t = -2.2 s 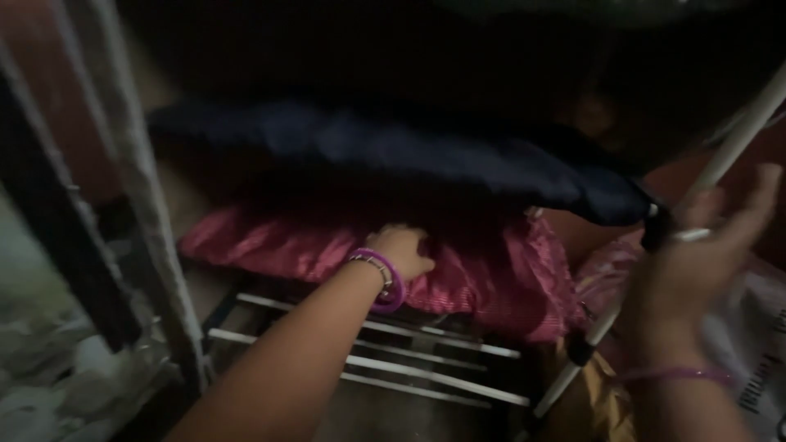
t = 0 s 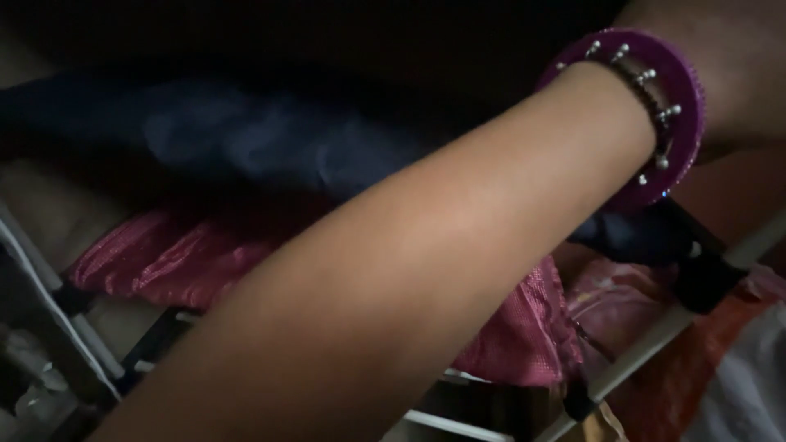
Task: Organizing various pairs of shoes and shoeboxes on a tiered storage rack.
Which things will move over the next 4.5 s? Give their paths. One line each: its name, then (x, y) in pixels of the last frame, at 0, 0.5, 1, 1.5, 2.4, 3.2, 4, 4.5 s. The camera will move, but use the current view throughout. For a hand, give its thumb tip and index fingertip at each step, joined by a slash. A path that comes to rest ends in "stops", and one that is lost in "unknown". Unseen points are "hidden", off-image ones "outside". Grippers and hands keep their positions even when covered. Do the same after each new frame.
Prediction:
pink shiny cloth shelf liner: (289, 264) (289, 264) (289, 264) (289, 264) (293, 344) (257, 365) (294, 390) (303, 377)
left hand: outside/(766, 86) outside/(785, 72) outside/(767, 46) (573, 230)/(621, 189) (148, 376)/(174, 328) outside (47, 331)/(97, 323) outside/(88, 329)

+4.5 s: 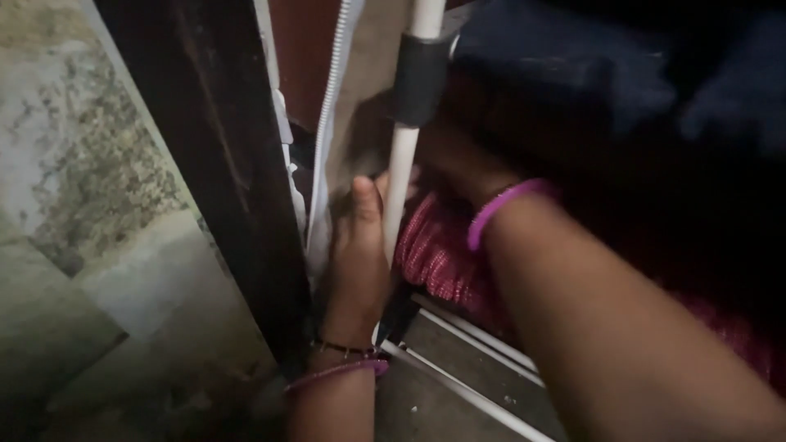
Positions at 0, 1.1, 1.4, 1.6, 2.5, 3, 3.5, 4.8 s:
pink shiny cloth shelf liner: (614, 289) (652, 289) (643, 273) (634, 284) (677, 265) (669, 240) (653, 232) (676, 232)
left hand: (358, 174)/(403, 170) (386, 195)/(403, 185) (360, 245)/(379, 245) (349, 258)/(361, 259) (600, 233)/(571, 179) (540, 192)/(516, 151) (564, 226)/(533, 197) (693, 310)/(655, 251)
right hand: (392, 133)/(384, 138) (427, 148)/(416, 158) (429, 139)/(419, 138) (406, 194)/(394, 180) (685, 268)/(701, 221) outside (758, 304)/(747, 252) (719, 307)/(711, 250)

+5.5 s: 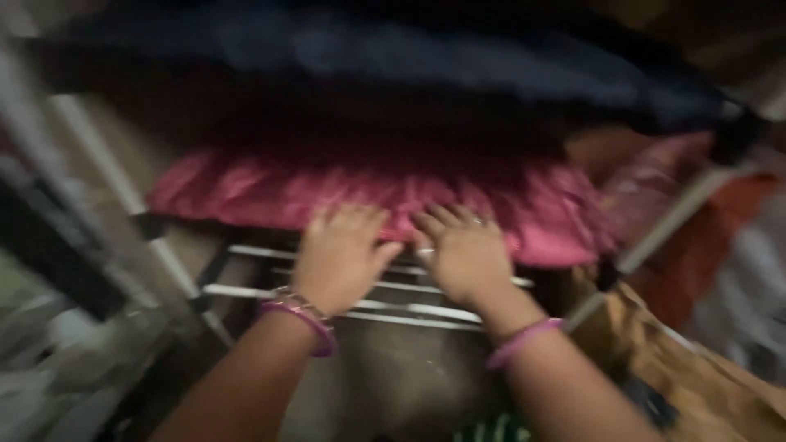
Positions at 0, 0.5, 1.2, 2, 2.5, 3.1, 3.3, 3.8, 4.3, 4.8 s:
pink shiny cloth shelf liner: (387, 196) (352, 174) (461, 192) (441, 259) stops
blue and white Candy shoebox: hidden hidden outside outside outside outside outside outside (761, 330) (483, 266)
left hand: (388, 236)/(374, 200) (296, 209)/(273, 175) (377, 216)/(349, 180) outside outside outside outside outside (622, 339)/(538, 252) (326, 309)/(296, 234)
right hand: (416, 235)/(422, 201) (432, 236)/(450, 191) (599, 307)/(621, 243) outside outside outside outside unknown

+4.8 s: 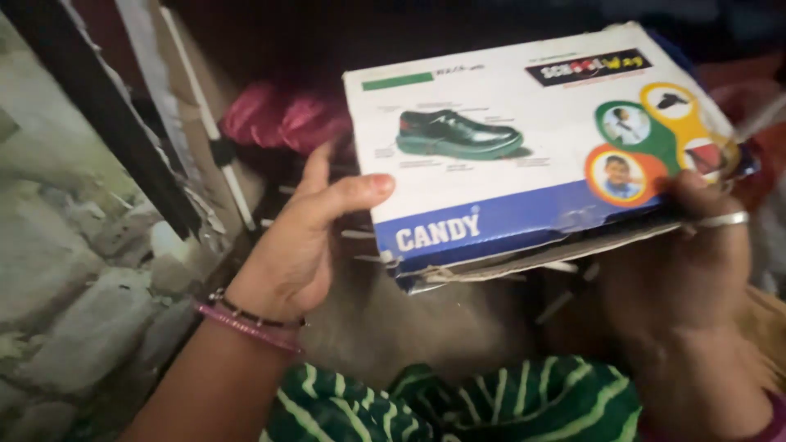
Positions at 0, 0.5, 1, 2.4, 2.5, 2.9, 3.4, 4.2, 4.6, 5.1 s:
blue and white Candy shoebox: (534, 153) (363, 165) (347, 114) (334, 110) (330, 107) (333, 110) (292, 69) stops
left hand: (379, 184)/(352, 136) (243, 194)/(226, 163) (320, 133)/(255, 143) (279, 91)/(239, 72) (281, 83)/(233, 62) (297, 84)/(253, 68) (358, 107)/(290, 44) (421, 184)/(403, 115) (399, 218)/(410, 159) (196, 210)/(168, 145)
right hand: (681, 165)/(649, 114) (488, 119)/(467, 90) (447, 54)/(423, 54) (421, 66)/(388, 67) (423, 72)/(389, 75) (409, 95)/(407, 89) (411, 158)/(431, 115) (432, 191)/(449, 127) (434, 203)/(440, 139) (265, 263)/(266, 193)

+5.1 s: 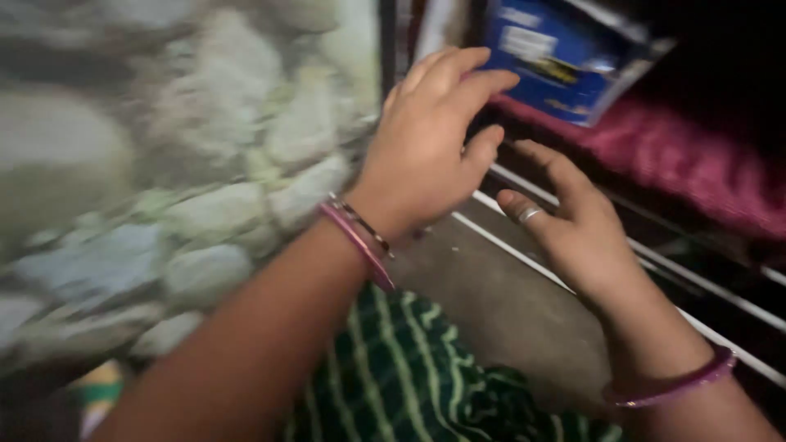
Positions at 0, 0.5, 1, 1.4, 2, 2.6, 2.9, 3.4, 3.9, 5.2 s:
left hand: (488, 132)/(503, 73) outside outside unknown
right hand: (499, 200)/(520, 146) (177, 278)/(174, 204) outside outside outside outside outside (22, 324)/(39, 313) (51, 311)/(91, 310) (82, 316)/(89, 307)

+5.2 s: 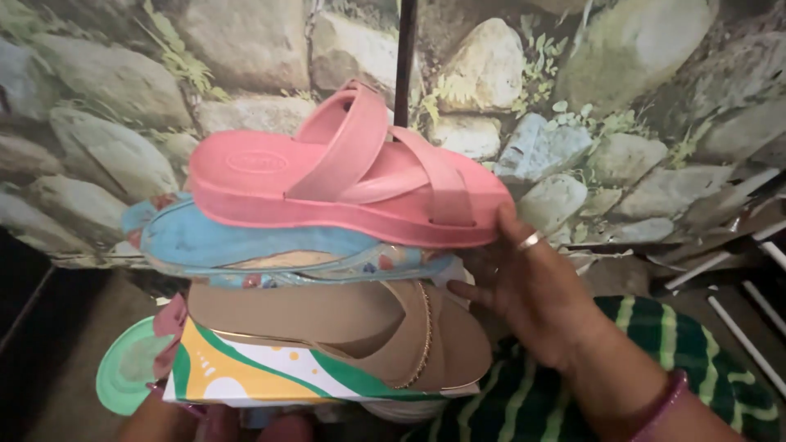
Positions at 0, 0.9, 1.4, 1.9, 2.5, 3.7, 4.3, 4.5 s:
pink strappy sandal: (352, 182) (348, 204) stops
stack of patterned shoeboxes and shoes: (319, 331) (319, 331) (319, 331) (319, 331) (301, 313) (534, 302) (710, 373) outside
left hand: (184, 241)/(210, 233) (295, 155)/(260, 71) (339, 112)/(311, 27) (155, 257)/(165, 246) (276, 303)/(287, 299) (400, 291)/(406, 290) (504, 313)/(519, 299) (544, 307)/(563, 290)
right hand: (509, 209)/(467, 203) (719, 163)/(632, 139) unknown

